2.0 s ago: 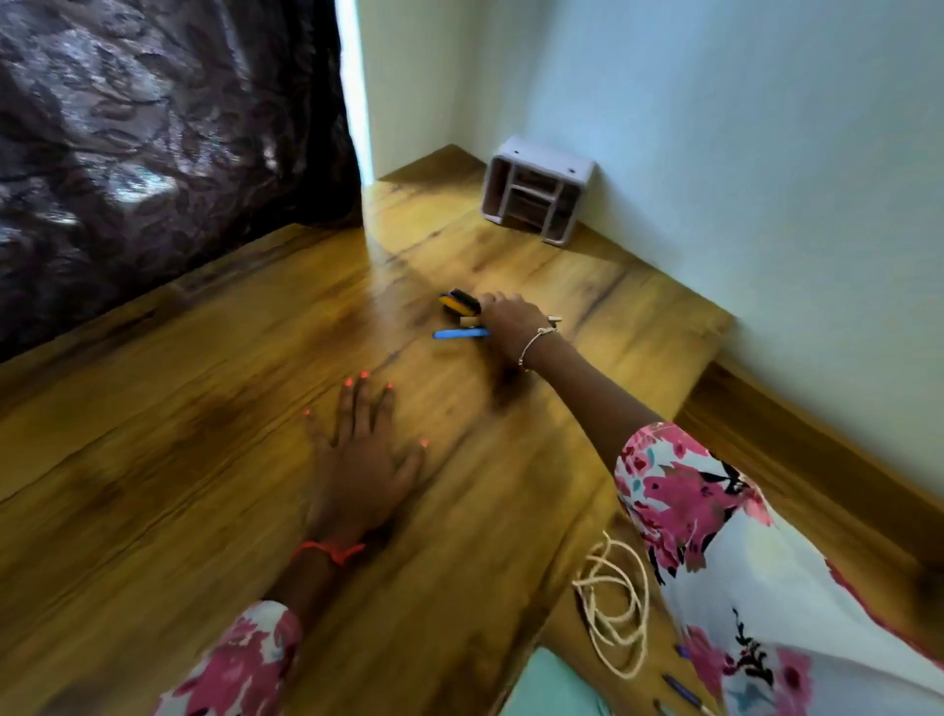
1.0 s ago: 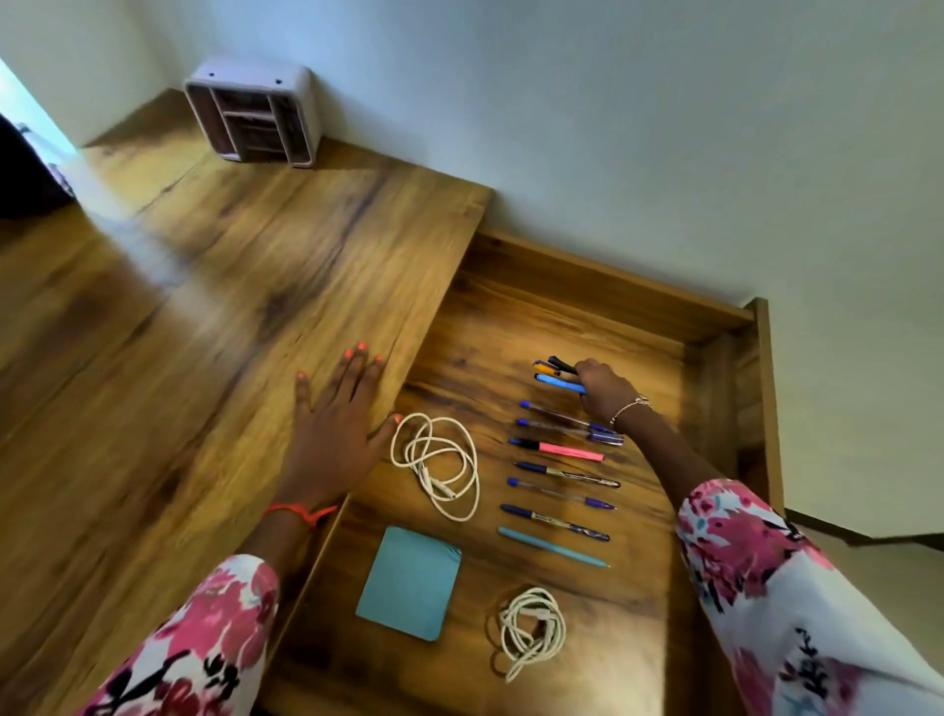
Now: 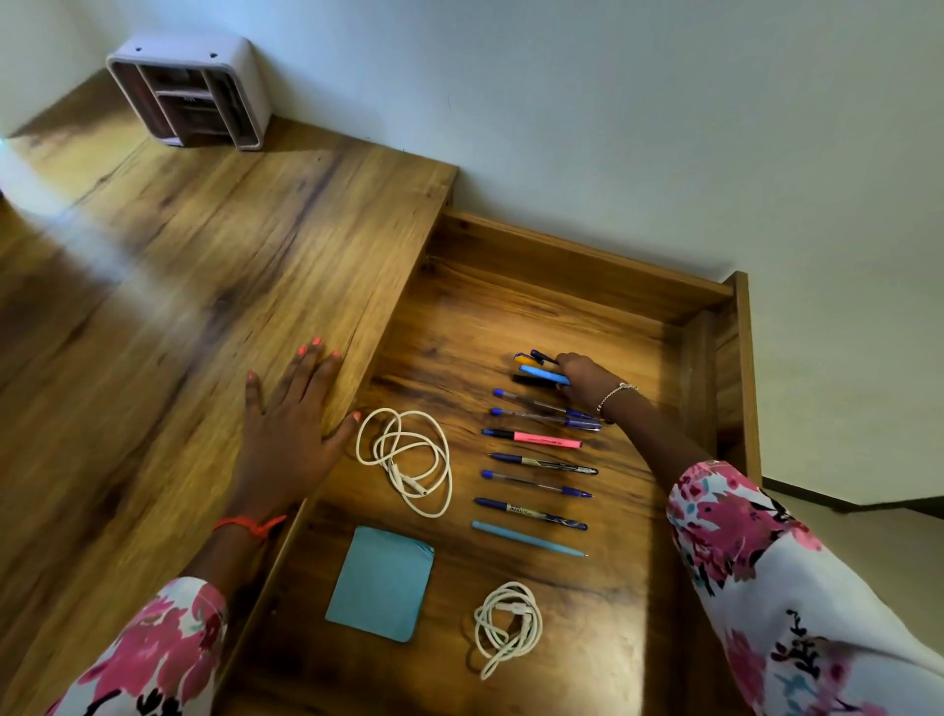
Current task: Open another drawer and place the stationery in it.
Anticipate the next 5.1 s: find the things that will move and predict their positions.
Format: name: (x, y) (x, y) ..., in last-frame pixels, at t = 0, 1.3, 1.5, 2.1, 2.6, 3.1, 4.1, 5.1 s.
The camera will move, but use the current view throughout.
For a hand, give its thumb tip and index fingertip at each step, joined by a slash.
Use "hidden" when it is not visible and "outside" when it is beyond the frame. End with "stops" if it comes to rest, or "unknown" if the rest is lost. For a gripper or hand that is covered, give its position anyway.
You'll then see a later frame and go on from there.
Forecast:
orange pen: (529, 362) (551, 321) (547, 366) (538, 355) (527, 349) (553, 362) stops
black pen with white lettering: (537, 382) (557, 384) (551, 386) (540, 378) (553, 383) stops
blue marker: (547, 375) (569, 338) (564, 367) (554, 361) (549, 347) (607, 314) (735, 579) outside
black marker with blue cap: hidden hidden hidden hidden hidden (621, 362) (651, 529) (665, 539)
brown pen: hidden hidden hidden hidden hidden hidden (670, 493) (590, 676)
left hand: (358, 410)/(335, 350) (358, 409)/(337, 350) (358, 409)/(336, 349) (359, 410)/(335, 348) (359, 409)/(335, 348) (359, 410)/(338, 349) (463, 691)/(469, 621) (463, 707)/(462, 628)
right hand: (561, 383)/(557, 371) (570, 353)/(566, 331) (567, 396)/(577, 383) (552, 387)/(567, 378) (562, 358)/(548, 344) (605, 332)/(611, 329) (663, 511)/(668, 515) (622, 633)/(631, 674)

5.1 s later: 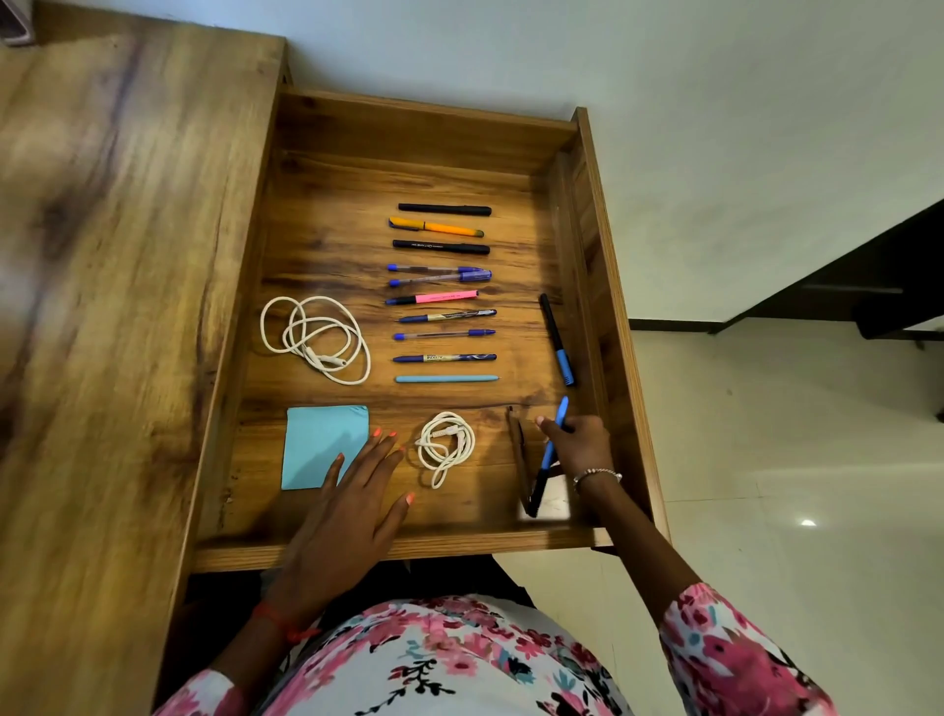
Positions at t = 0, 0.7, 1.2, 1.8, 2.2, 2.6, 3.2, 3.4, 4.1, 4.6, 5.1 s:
pink compartment organizer: (15, 21) (15, 21) (15, 21) (15, 21) (15, 21) (15, 21) (15, 21) (15, 21) (15, 21) outside outside
blue marker: (550, 449) (552, 440) (569, 427) stops
black marker with blue cap: (556, 341) (556, 341) (551, 323) (544, 450) (543, 431) stops
brown pen: (519, 458) (519, 458) (519, 458) (519, 458) (519, 458) (511, 461) (521, 462) (517, 435) stops
left hand: (412, 486)/(404, 450) (411, 483)/(403, 456) (409, 482)/(401, 453) (411, 482)/(402, 454) (411, 483)/(401, 457) (405, 480)/(398, 459) (402, 480)/(404, 454) (339, 430)/(342, 395) (47, 263)/(7, 216) (41, 251)/outside (29, 246)/outside
right hand: (536, 420)/(547, 443) (549, 457)/(554, 437) (561, 359)/(558, 338) (552, 460)/(551, 450) (530, 451)/(543, 443) (509, 459)/(522, 452) (513, 450)/(527, 463) (505, 405)/(520, 416) (155, 101)/(182, 106) outside outside

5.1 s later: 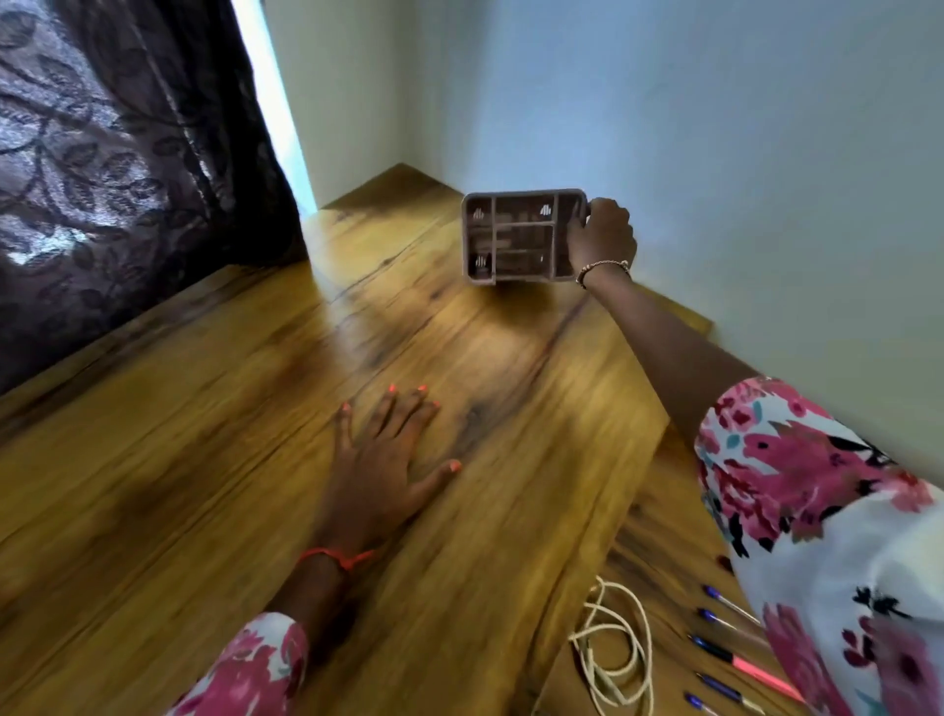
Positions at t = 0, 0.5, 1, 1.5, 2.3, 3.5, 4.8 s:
pink compartment organizer: (524, 236) (796, 480) (756, 522) (714, 515) (705, 510) stops
wooden drawer: (686, 605) (686, 605) (686, 605) (686, 605) (686, 605) (686, 605) (638, 638)
left hand: (459, 458)/(440, 395) (573, 536)/(541, 458) (753, 624)/(694, 519) (719, 607)/(667, 513) outside outside outside
right hand: (586, 212)/(589, 215) (812, 388)/(797, 381) (722, 436)/(716, 429) (705, 440)/(704, 426) (828, 584)/(813, 545) outside outside

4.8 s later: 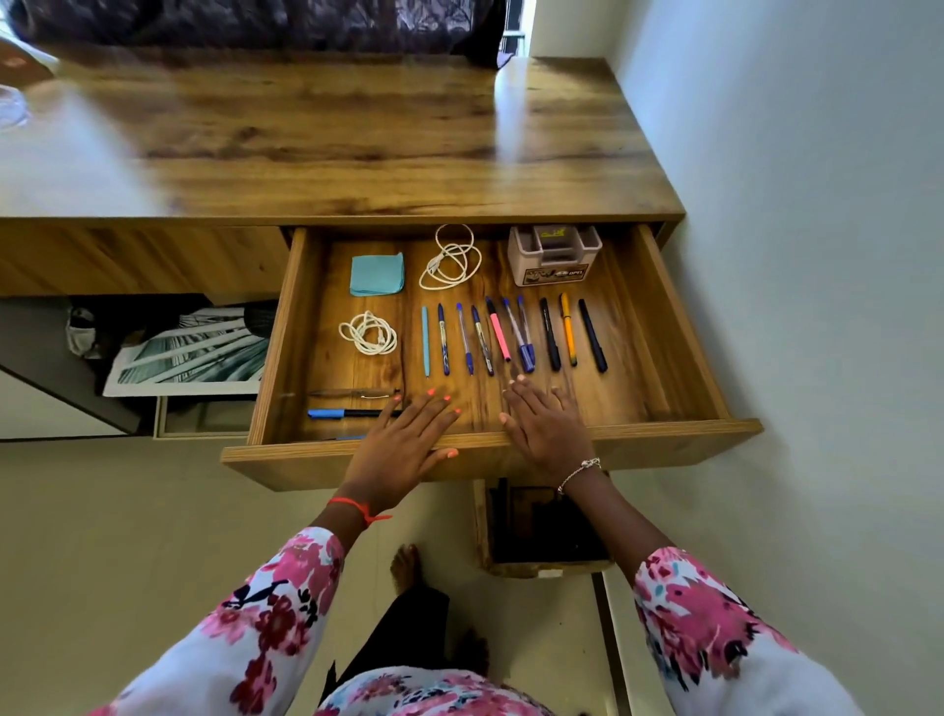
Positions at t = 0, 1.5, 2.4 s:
wooden drawer: (479, 351) (479, 281) (479, 276)
left hand: (452, 443)/(448, 416) (444, 248)/(428, 199) (438, 222)/(433, 203)
right hand: (499, 404)/(504, 397) (467, 258)/(482, 187) (467, 220)/(484, 195)

